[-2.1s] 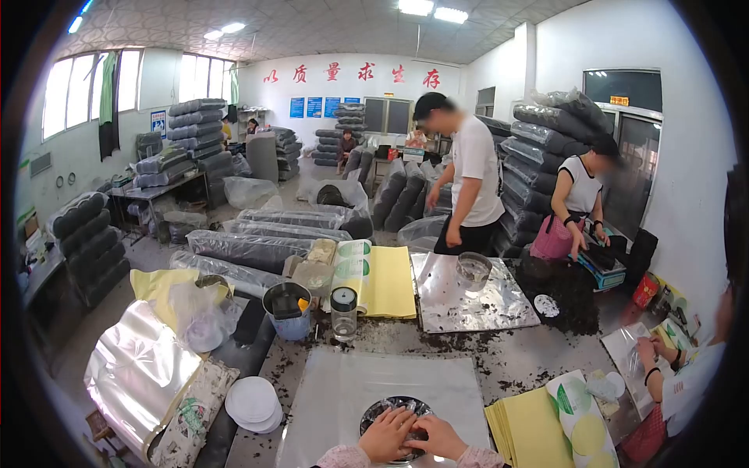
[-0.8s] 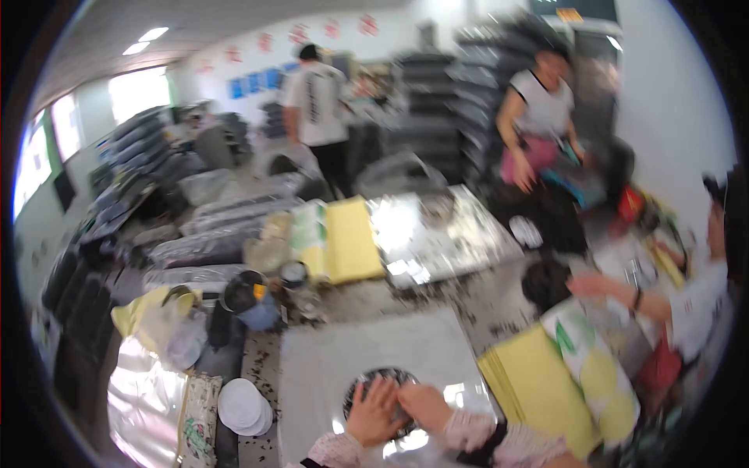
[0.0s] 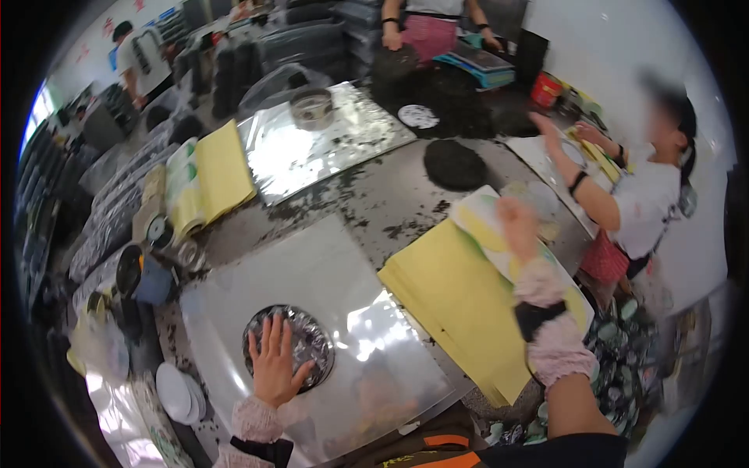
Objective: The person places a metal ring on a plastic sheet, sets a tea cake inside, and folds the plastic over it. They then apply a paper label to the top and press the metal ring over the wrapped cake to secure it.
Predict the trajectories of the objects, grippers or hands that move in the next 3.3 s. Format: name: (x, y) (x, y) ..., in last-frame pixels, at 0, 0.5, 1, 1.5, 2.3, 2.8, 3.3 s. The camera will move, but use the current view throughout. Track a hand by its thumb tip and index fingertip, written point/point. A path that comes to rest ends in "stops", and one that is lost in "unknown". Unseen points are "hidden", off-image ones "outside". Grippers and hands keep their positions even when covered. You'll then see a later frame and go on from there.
metal ring: (289, 349) (289, 349) (289, 349) (289, 349) (333, 367) (315, 383) (300, 397)
plastic-wrapped tea cake: (288, 347) (282, 349) (276, 348) (278, 346) (243, 422) hidden hidden
round green label: (489, 220) (271, 351) (273, 350) (277, 348) (240, 421) hidden hidden
left hand: (315, 363)/(285, 325) (307, 367)/(301, 340) (282, 364)/(264, 338) (300, 352)/(291, 319) (292, 395)/(280, 378) unknown
right hand: (503, 210)/(502, 204) (306, 391)/(288, 345) (272, 379)/(248, 347) (273, 372)/(252, 347) (299, 382)/(279, 358) unknown

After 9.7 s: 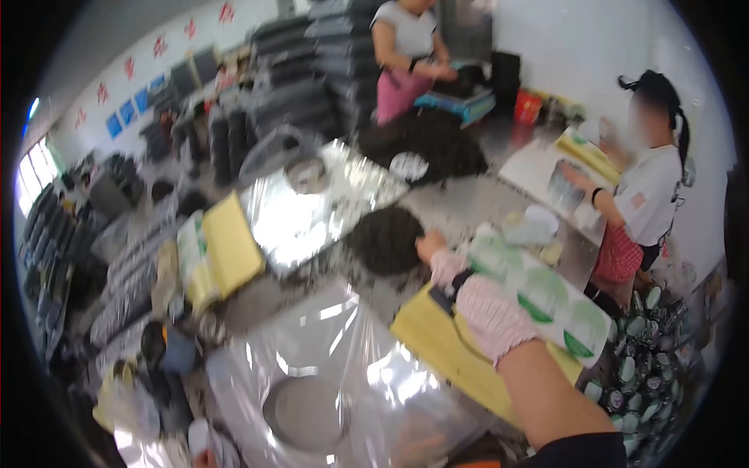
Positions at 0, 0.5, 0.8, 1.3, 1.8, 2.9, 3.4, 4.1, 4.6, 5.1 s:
dark round tea cake: (387, 238) (364, 271) (291, 367) (281, 416) (286, 412) hidden hidden hidden hidden hidden
dark round tea cake: hidden (373, 265) (373, 265) (373, 265) (373, 265) (294, 409) (306, 405) (302, 409) (294, 409) (301, 404)
clear plastic sheet: (322, 392) (322, 392) (322, 392) (322, 392) (322, 392) (322, 392) (322, 392) (322, 392) (299, 389) (305, 406)
white paper disc: hidden (223, 417) (283, 414) hidden hidden hidden hidden hidden hidden hidden
left hand: (211, 460)/(207, 457) (242, 443)/(239, 437) (288, 443)/(277, 430) (308, 437)/(265, 392) (315, 432)/(280, 391) (274, 417)/(261, 401) (321, 423)/(302, 381) (257, 452)/(227, 435) (300, 425)/(267, 412) (293, 401)/(265, 390)
right hand: (415, 238)/(423, 240) (403, 259)/(403, 256) (351, 350)/(343, 344) (320, 413)/(283, 381) (318, 410)/(293, 385) (300, 445)/(273, 411) (318, 438)/(299, 412) (378, 353)/(373, 332) (300, 412)/(290, 389) (279, 402)/(270, 380)

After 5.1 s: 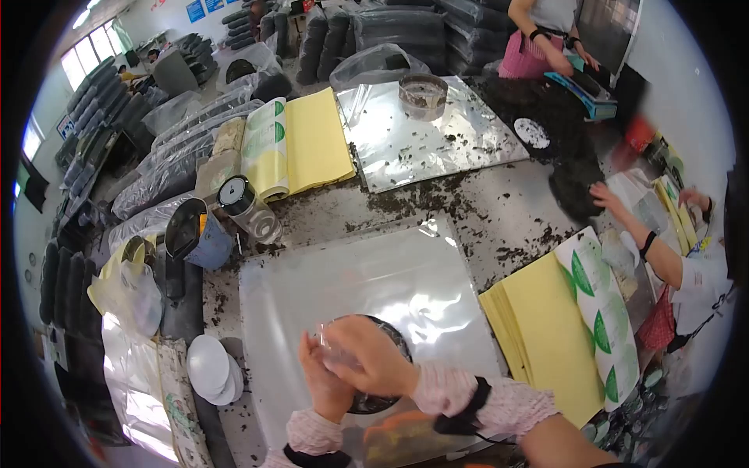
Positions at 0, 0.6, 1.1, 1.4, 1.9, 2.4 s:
round green label: (619, 374) (619, 374) (619, 374) (624, 372) (388, 371) (360, 369)
clear plastic sheet: (345, 351) (351, 351) (346, 348) (344, 348) (349, 343) (367, 356)
left hand: (356, 358)/(326, 336) (384, 387)/(360, 342) (392, 388)/(369, 339) (395, 386)/(371, 338) (392, 388)/(375, 347) (344, 397)/(337, 343)
right hand: (345, 358)/(340, 327) (370, 369)/(373, 365) (605, 395)/(614, 383) (618, 389)/(622, 382) (416, 402)/(419, 354) (343, 401)/(333, 350)

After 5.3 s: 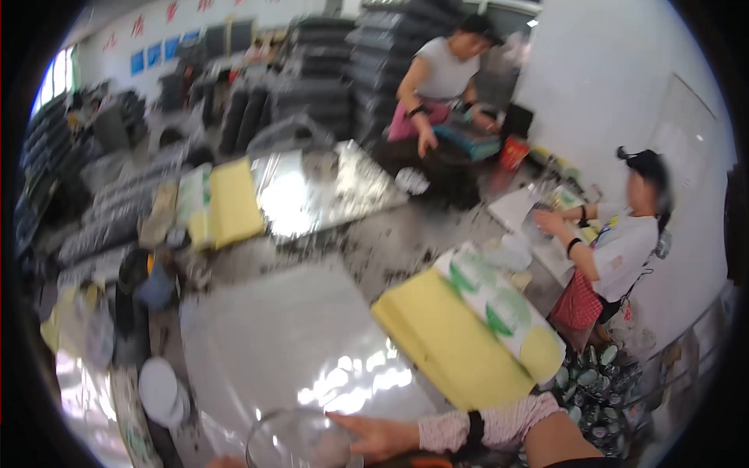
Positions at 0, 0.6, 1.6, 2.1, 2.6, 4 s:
metal ring: (302, 445) (284, 383) (280, 369) stops
dark round tea cake: hidden (411, 224) (400, 225) (396, 225) (319, 290) (279, 359)
dark round tea cake: hidden (413, 235) (397, 236) (392, 236) (363, 244) (363, 244)
white paper disc: (158, 388) (158, 388) (156, 381) (156, 377) (276, 362) hidden
right hand: (352, 452)/(329, 426) (316, 422)/(308, 399) unknown

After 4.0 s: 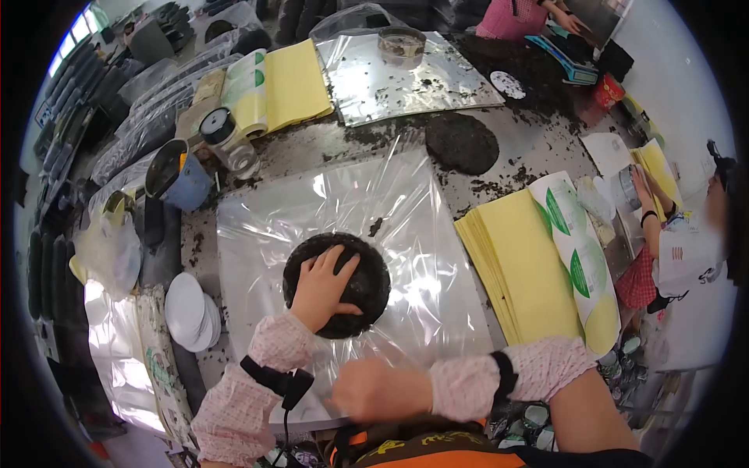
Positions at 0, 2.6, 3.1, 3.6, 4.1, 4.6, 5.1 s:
dark round tea cake: (461, 143) hidden hidden (328, 280) (333, 288) stops

